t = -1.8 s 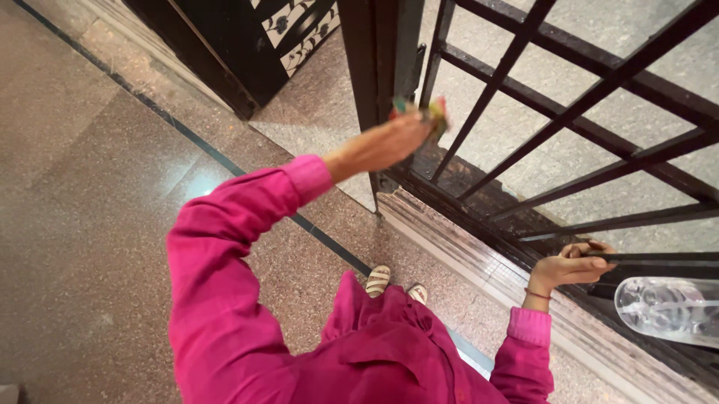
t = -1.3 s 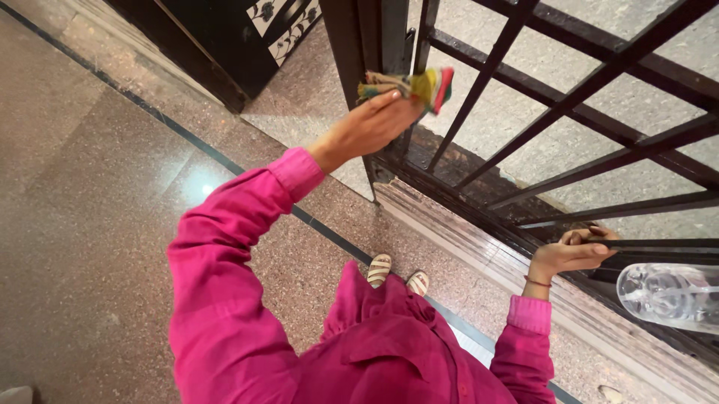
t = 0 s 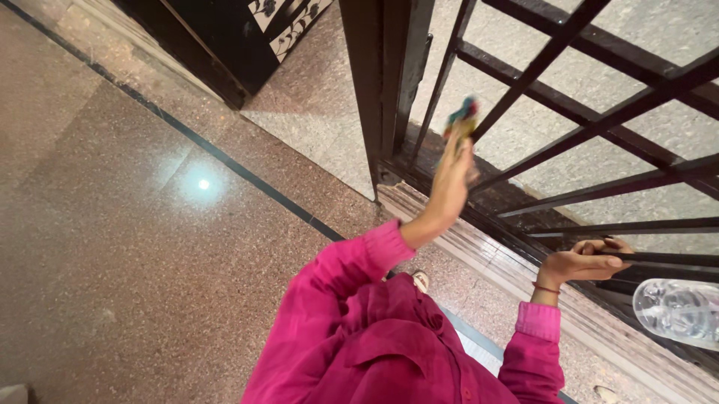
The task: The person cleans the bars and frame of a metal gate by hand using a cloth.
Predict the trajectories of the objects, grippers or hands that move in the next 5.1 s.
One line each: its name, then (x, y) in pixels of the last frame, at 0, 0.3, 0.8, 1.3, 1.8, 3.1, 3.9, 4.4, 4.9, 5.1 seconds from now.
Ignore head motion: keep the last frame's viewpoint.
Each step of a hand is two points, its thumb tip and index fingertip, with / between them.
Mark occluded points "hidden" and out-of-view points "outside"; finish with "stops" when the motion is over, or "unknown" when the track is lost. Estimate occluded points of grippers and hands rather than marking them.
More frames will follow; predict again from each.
multicoloured cleaning cloth: (463, 120) (483, 105) (438, 172) (488, 113) (456, 152) (473, 140) (489, 91) (449, 160) (470, 157) (508, 109)
left hand: (460, 148)/(463, 128) (486, 142)/(479, 99) (443, 197)/(441, 170) (470, 150)/(480, 120) (431, 155)/(445, 143) (438, 126)/(458, 115) (525, 108)/(500, 107) (461, 168)/(458, 154) (489, 158)/(465, 165) (534, 125)/(497, 124)
right hand: (623, 262)/(606, 242) (618, 261)/(602, 241) (621, 265)/(608, 243) (616, 262)/(604, 242) (615, 261)/(606, 244) (609, 258)/(604, 239) (612, 251)/(605, 231) (614, 256)/(609, 236) stops

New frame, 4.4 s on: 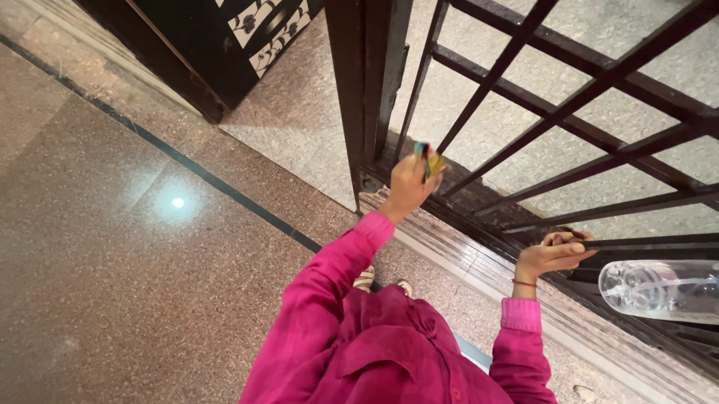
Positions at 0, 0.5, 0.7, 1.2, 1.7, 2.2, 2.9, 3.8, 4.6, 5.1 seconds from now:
multicoloured cleaning cloth: (429, 160) (449, 156) (480, 107) (425, 168) (438, 264) (506, 208) (436, 180) (436, 178) (451, 156) (452, 194)
left hand: (441, 168)/(438, 154) (466, 156)/(444, 163) (504, 121)/(470, 121) (441, 175)/(423, 179) (446, 251)/(439, 251) (412, 164)/(404, 144) (417, 129)/(428, 137) (420, 128)/(427, 134) (417, 127)/(422, 135) (410, 124)/(418, 133)
right hand: (584, 246)/(580, 228) (584, 248)/(573, 232) (586, 250)/(574, 234) (583, 253)/(575, 236) (526, 249)/(560, 254) (499, 214)/(506, 207) (441, 180)/(445, 174) (438, 186)/(445, 180) (449, 168)/(456, 163) (462, 202)/(467, 196)

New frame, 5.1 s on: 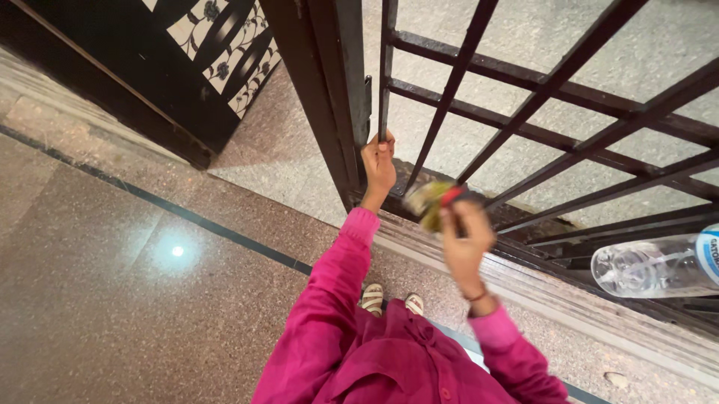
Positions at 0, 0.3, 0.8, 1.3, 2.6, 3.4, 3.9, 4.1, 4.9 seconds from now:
multicoloured cleaning cloth: (434, 202) (508, 135) (445, 201) (484, 162) (454, 190) (500, 150) (444, 210) (451, 207) (443, 201)
right hand: (444, 209)/(448, 202) (494, 146)/(501, 139) (442, 214)/(440, 205) (465, 166)/(474, 160) (446, 204)/(444, 192) (502, 165)/(518, 146) (441, 218)/(445, 206) (449, 205)/(446, 198) (449, 209)/(453, 197)

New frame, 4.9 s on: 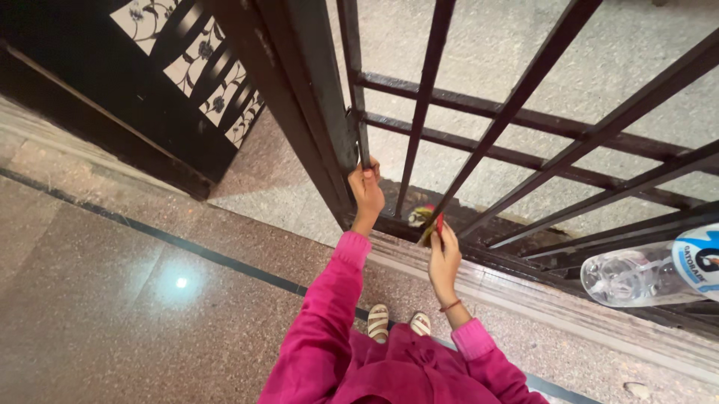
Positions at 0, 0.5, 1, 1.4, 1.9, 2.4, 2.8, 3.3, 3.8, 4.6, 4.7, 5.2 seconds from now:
multicoloured cleaning cloth: (429, 223) (453, 181) (430, 218) (434, 209) (441, 207) (439, 239) (419, 282) (408, 230) (456, 170) (431, 209) (444, 187) (441, 210)
left hand: (366, 172)/(378, 174) (368, 171)/(379, 175) (366, 172)/(377, 174) (366, 173)/(378, 174) (371, 176)/(381, 178) (371, 175)/(381, 177) (404, 256)/(391, 240) (409, 232)/(413, 224) (476, 198)/(470, 182) (438, 225)/(442, 221) (451, 213)/(459, 216) (442, 230)/(445, 215)
right hand: (435, 231)/(439, 219) (488, 183)/(475, 168) (450, 208)/(440, 203) (461, 194)/(447, 191) (470, 198)/(460, 187) (451, 244)/(441, 236) (442, 274)/(433, 262) (524, 249)/(589, 251) (544, 209)/(540, 203) (544, 216)/(544, 208) stops

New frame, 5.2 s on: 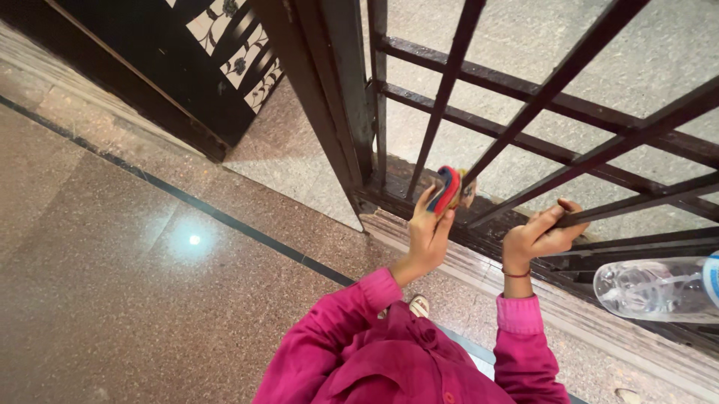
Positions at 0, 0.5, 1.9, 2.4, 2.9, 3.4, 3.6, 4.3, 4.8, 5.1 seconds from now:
multicoloured cleaning cloth: (449, 190) (433, 205) (466, 288) (510, 278) (558, 181) (499, 209) (548, 181) (477, 220) (547, 186) (489, 211)
left hand: (448, 210)/(453, 196) (431, 224)/(433, 223) (453, 271)/(455, 270) (446, 227)/(446, 208) (462, 204)/(455, 197) (456, 193)/(447, 197) (455, 192)/(448, 193) stops
right hand: (560, 207)/(563, 200) (561, 205)/(563, 197) (503, 234)/(551, 218) (507, 278)/(512, 278) (526, 164)/(544, 182) (490, 202)/(501, 211) (553, 167)/(570, 178) (473, 226)/(491, 218) (558, 177)/(572, 184) (498, 213)/(507, 215)

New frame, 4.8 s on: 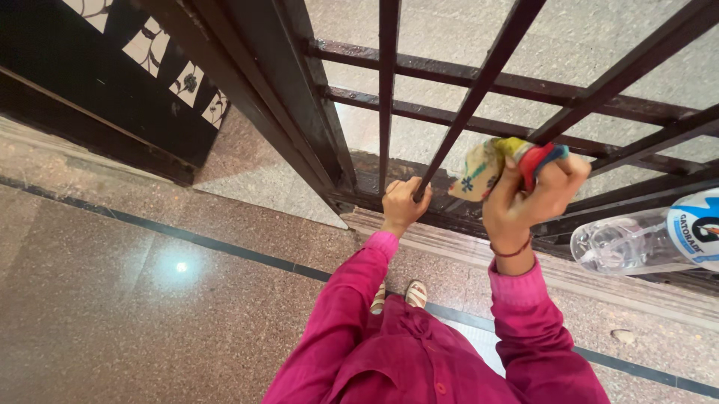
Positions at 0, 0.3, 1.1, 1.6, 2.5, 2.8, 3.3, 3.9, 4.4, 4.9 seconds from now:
multicoloured cleaning cloth: (506, 166) (460, 197) (462, 208) (493, 177) (504, 168) (455, 209) (481, 161) (458, 193) (457, 220) (437, 246)
left hand: (428, 183)/(422, 184) (428, 184)/(423, 183) (428, 183)/(422, 184) (427, 183)/(423, 185) (427, 181)/(421, 186) (429, 181)/(422, 184) (428, 185)/(422, 187) (427, 183)/(422, 183) (427, 184)/(421, 184) (436, 251)/(415, 217)
right hand: (515, 155)/(529, 160) (468, 197)/(477, 198) (466, 205)/(466, 200) (488, 200)/(488, 197) (493, 193)/(495, 181) (459, 220)/(460, 212) (538, 155)/(518, 133) (487, 185)/(478, 170) (465, 231)/(461, 222) (460, 241)/(445, 235)

